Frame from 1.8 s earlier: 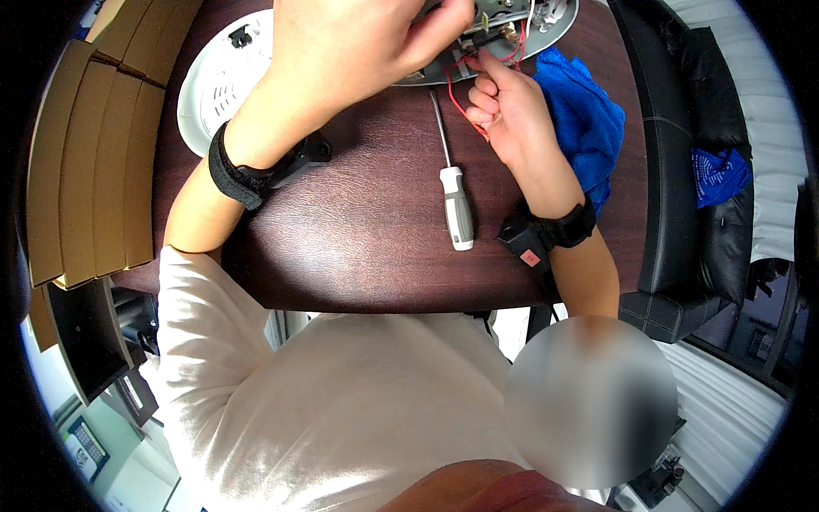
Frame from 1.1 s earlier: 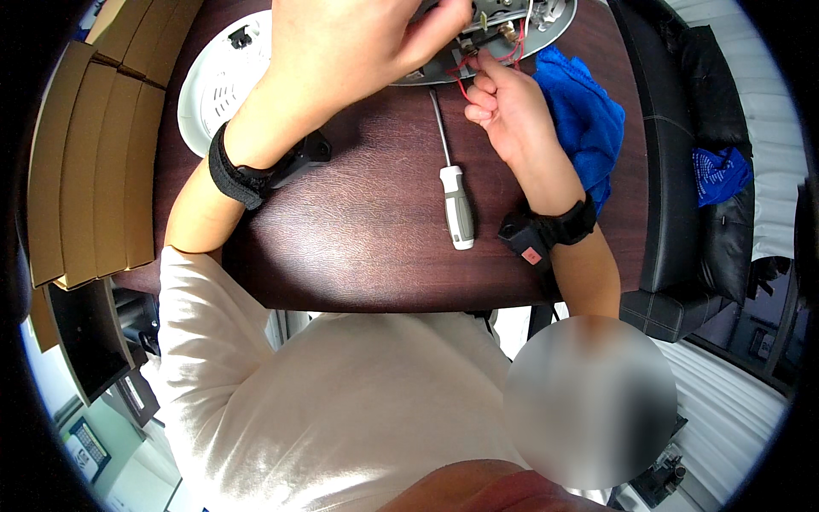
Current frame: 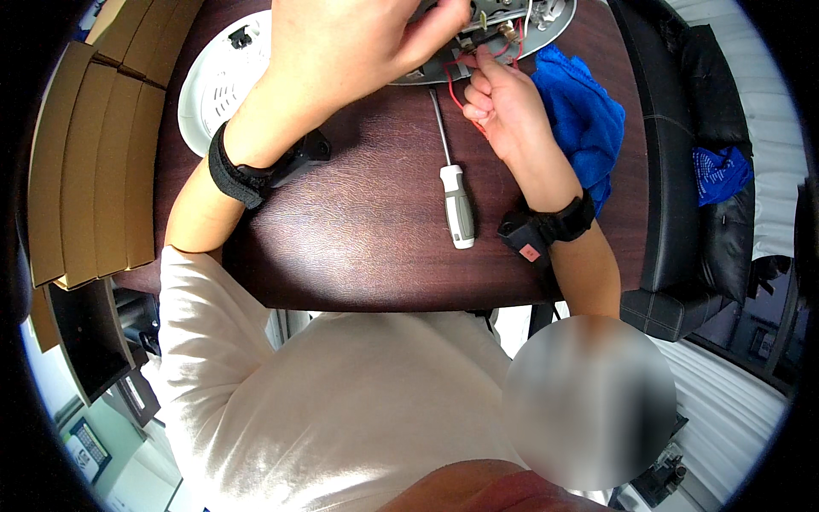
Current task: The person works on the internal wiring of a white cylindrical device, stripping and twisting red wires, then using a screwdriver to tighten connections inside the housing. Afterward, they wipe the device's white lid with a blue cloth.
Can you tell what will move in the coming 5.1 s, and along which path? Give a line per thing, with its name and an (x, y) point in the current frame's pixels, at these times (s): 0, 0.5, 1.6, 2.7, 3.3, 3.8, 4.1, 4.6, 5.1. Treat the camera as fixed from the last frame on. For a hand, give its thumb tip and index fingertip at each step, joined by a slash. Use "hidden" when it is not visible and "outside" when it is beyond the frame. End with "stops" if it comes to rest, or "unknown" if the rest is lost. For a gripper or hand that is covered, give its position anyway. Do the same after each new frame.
right hand: (479, 45)/(464, 59) (478, 46)/(485, 66) (479, 51)/(478, 68) (470, 57)/(462, 61) (465, 59)/(476, 60) (475, 52)/(473, 62) (487, 59)/(485, 64) (467, 60)/(477, 56) (469, 51)/(469, 59)

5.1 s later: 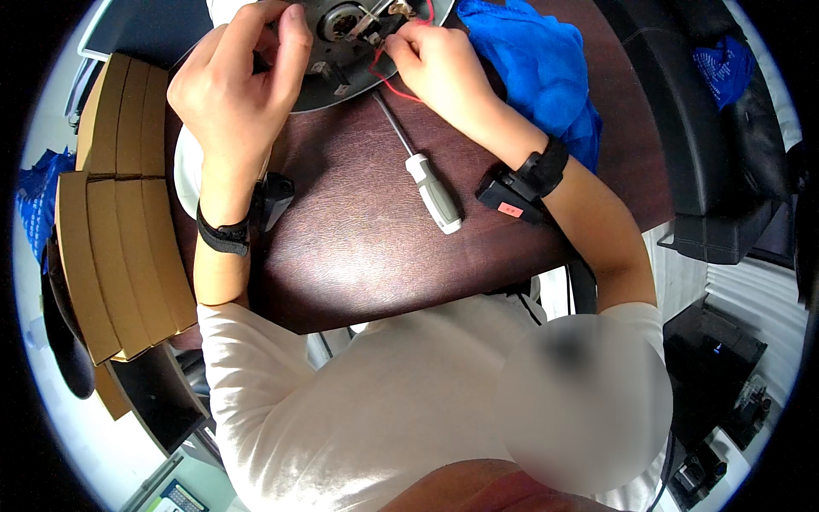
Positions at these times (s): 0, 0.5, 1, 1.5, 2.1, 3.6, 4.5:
white cylindrical device housing: (340, 24) (342, 27) (343, 26) (340, 25) (324, 30) (314, 20) (307, 24)
gray and white screwdriver: (418, 168) (418, 168) (418, 168) (418, 168) (424, 166) (491, 75) (462, 56)
left hand: (298, 7)/(287, 8) (296, 8)/(286, 9) (296, 9)/(285, 9) (298, 9)/(289, 8) (275, 5)/outside (286, 17)/outside (297, 20)/outside
right hand: (389, 42)/(397, 49) (389, 46)/(399, 46) (394, 42)/(399, 45) (392, 43)/(404, 55) (424, 203)/(459, 175) (477, 72)/(519, 82) (430, 50)/(482, 70)

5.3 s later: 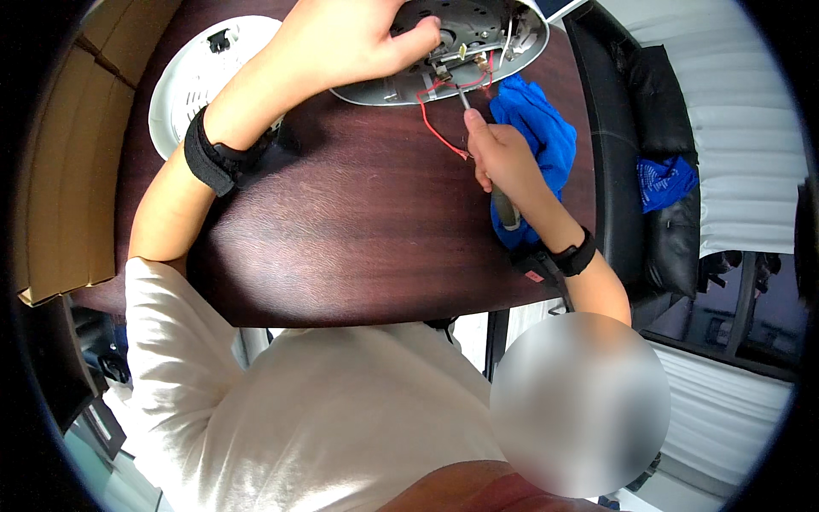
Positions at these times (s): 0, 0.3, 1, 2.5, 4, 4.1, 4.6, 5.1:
gray and white screwdriver: (490, 164) (504, 129) (500, 125) (496, 131) (488, 136) (489, 159) (489, 144) (492, 137)
left hand: (427, 21)/outside (424, 22)/outside (420, 15)/outside outside outside outside outside outside
right hand: (467, 111)/(477, 160) (475, 103)/(499, 141) (471, 101)/(492, 133) (466, 103)/(486, 132) (459, 98)/(477, 132) (456, 96)/(470, 136) (462, 109)/(475, 139) (465, 102)/(480, 136)

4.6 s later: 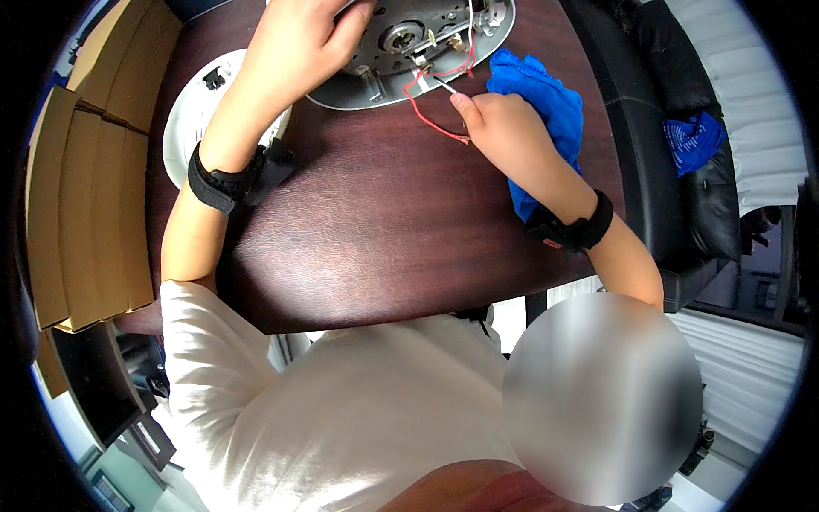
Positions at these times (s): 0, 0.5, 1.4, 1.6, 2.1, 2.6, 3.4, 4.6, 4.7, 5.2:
white cylindrical device housing: (404, 35) (406, 34) (407, 36) (406, 34) (402, 32) (402, 34) (399, 33) (386, 15) stops
gray and white screwdriver: (491, 125) (491, 117) (496, 142) (478, 149) (491, 124) (489, 116) (484, 109) (476, 152) (470, 150) (427, 187)
left hand: (348, 7)/outside (351, 3)/outside (354, 4)/outside (350, 2)/outside (333, 4)/outside (331, 6)/outside (332, 3)/outside outside outside (352, 2)/outside
right hand: (454, 95)/(477, 123) (455, 88)/(480, 119) (444, 84)/(467, 118) (444, 83)/(460, 120) (454, 89)/(477, 117) (451, 88)/(476, 112) (436, 77)/(467, 102) (437, 99)/(460, 139) (435, 98)/(456, 140) (396, 163)/(400, 175)

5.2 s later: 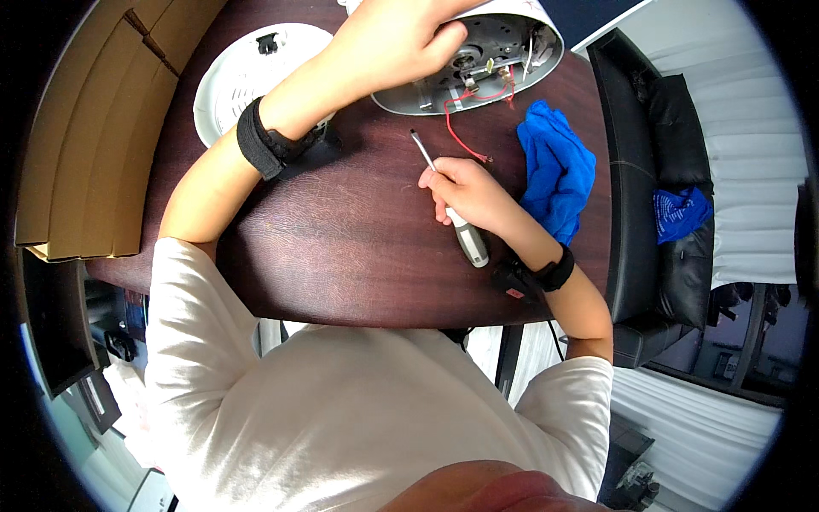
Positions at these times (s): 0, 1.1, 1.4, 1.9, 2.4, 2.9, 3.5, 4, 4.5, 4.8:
white cylindrical device housing: (461, 41) (457, 36) (458, 31) (448, 13) (442, 12) (473, 7) stops
gray and white screwdriver: (452, 207) (436, 220) stops
blue cloth: (557, 169) (507, 187) (509, 188) (495, 190) (526, 193) (614, 204) (536, 185) (568, 192) (610, 200) (626, 212)
round white lid: (260, 87) (260, 87) (260, 87) (260, 87) (260, 87) (260, 87) (260, 87) (274, 88) (447, 211) (507, 207)
left hand: (448, 22)/outside (464, 16)/outside (493, 19)/outside (507, 26)/outside (505, 24)/outside (549, 22)/outside (241, 30)/(227, 13) (204, 93)/(211, 83) (377, 148)/(388, 138) (490, 164)/(485, 152)
right hand: (422, 178)/(422, 190) (435, 114)/(442, 92) (436, 130)/(430, 113) (444, 100)/(447, 106) (533, 143)/(528, 130) (717, 177)/(711, 175) (537, 197)/(543, 172) (589, 175)/(584, 169) (679, 191)/(672, 183) (693, 184)/(693, 177)

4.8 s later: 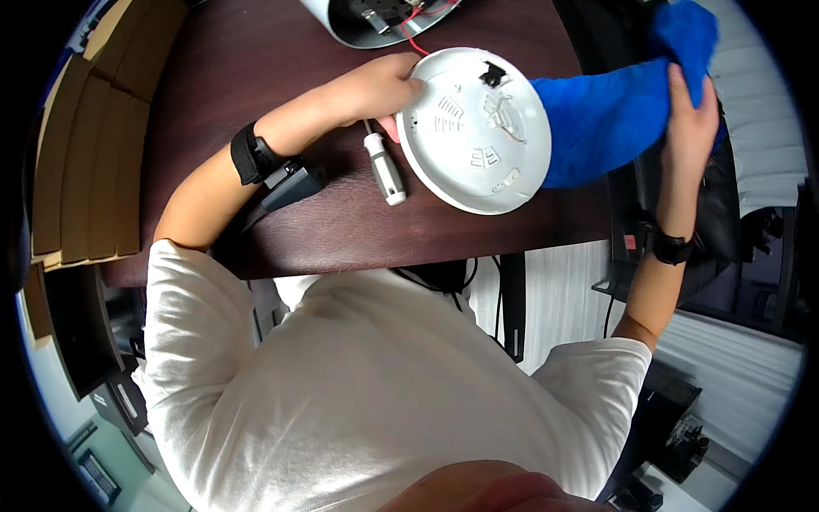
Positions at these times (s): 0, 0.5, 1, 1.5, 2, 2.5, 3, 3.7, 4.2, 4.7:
blue cloth: (612, 115) (517, 112) (510, 109) (505, 110) (615, 101) (575, 109) (491, 139) (496, 144) (594, 98) (562, 102)
left hand: (433, 86)/(433, 79) (418, 140)/(437, 76) (415, 137)/(438, 81) (414, 135)/(438, 80) (420, 171)/(443, 85) (398, 176)/(440, 98) (406, 169)/(446, 91) (403, 169)/(449, 91) (414, 162)/(445, 115) (414, 170)/(445, 131)
right hand: (674, 63)/(676, 60) (457, 151)/(461, 125) (458, 142)/(464, 127) (513, 129)/(519, 113) (697, 82)/(680, 73) (602, 112)/(607, 95) (458, 191)/(462, 188) (480, 214)/(485, 195) (642, 96)/(636, 88) (579, 88)/(578, 75)

